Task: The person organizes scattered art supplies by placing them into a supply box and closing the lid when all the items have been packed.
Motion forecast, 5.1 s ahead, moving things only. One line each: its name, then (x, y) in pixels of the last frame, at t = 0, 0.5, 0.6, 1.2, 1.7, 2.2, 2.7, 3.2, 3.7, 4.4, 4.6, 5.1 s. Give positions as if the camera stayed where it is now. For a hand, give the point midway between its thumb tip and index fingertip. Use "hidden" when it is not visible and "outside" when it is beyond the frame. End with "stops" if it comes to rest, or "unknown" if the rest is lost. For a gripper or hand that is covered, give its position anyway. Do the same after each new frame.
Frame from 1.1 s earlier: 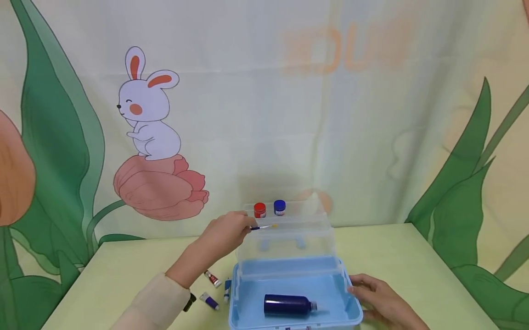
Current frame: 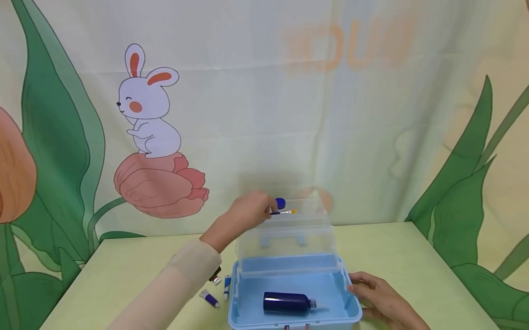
left hand: (267, 209) (271, 208) (273, 208) (274, 209) (276, 210) (279, 206) (248, 219) (218, 250) (214, 265) (211, 267) stops

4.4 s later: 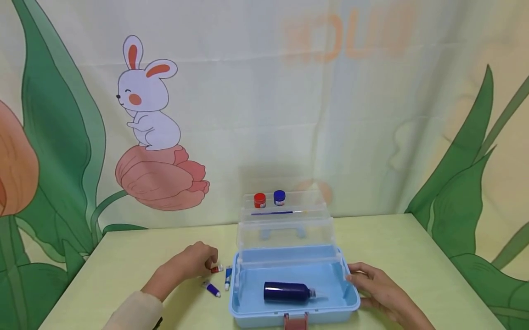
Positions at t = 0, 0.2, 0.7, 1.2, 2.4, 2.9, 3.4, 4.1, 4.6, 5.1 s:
red paint tube: (215, 270) (215, 269) (212, 268) (206, 257) (240, 237) (248, 233) (253, 233) (267, 235) (278, 239) (284, 237)
left hand: (212, 259) (213, 260) (211, 261) (207, 251) (238, 235) (245, 231) (250, 231) (260, 233) (269, 235) (275, 233)

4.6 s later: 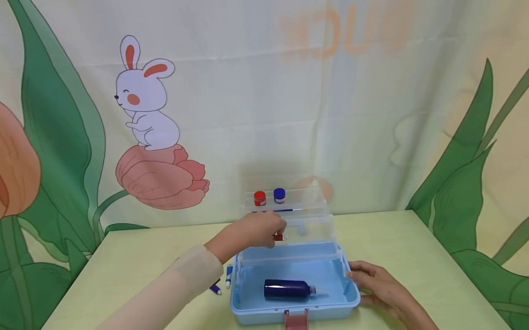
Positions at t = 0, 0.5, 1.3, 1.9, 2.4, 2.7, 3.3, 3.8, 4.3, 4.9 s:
purple paint tube: (215, 289) (215, 289) (215, 289) (215, 289) (215, 289) (213, 288) (215, 287) (212, 284) (206, 273) (210, 262)
left hand: (269, 233) (275, 231) (276, 228) (224, 241) (212, 273) (214, 276) (215, 276) (211, 275) (206, 267) (210, 256)

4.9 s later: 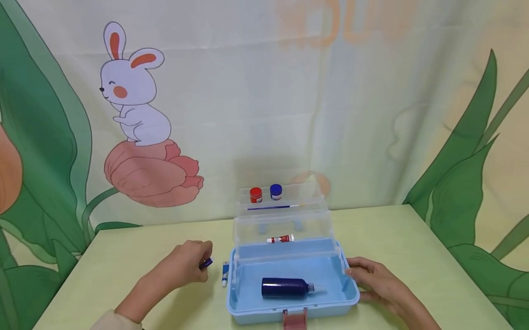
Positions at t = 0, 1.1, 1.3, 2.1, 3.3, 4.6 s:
purple paint tube: (205, 263) (235, 242) (243, 240) (265, 239) (282, 243) (284, 243)
left hand: (205, 255) (233, 238) (241, 237) (260, 236) (274, 237) (230, 218)

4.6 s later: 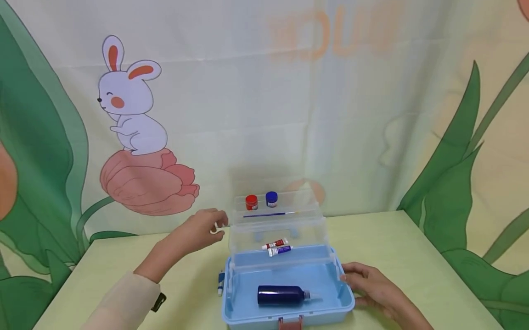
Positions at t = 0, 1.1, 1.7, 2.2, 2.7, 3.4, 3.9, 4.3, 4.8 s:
light blue paint tube: (221, 281) (215, 278) (209, 273) (202, 258) (214, 247) (232, 239) (244, 238) (256, 239) (266, 238)
left hand: (226, 225) (212, 268) (208, 263) (204, 252) (215, 242) (232, 234) (243, 234) (253, 234) (261, 233)

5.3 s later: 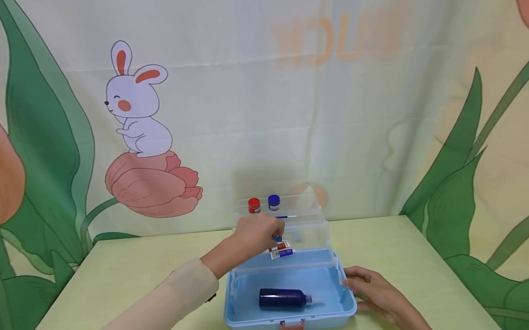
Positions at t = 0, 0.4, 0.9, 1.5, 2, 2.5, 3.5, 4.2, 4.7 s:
light blue paint tube: (278, 238) (286, 239) (292, 242) (291, 260) stops
left hand: (272, 234) (280, 235) (284, 238) (284, 238) (228, 237) (226, 250) (232, 251) stops
right hand: (326, 265) (326, 265) (324, 264) (325, 264) (325, 265) (325, 264) (323, 250) stops

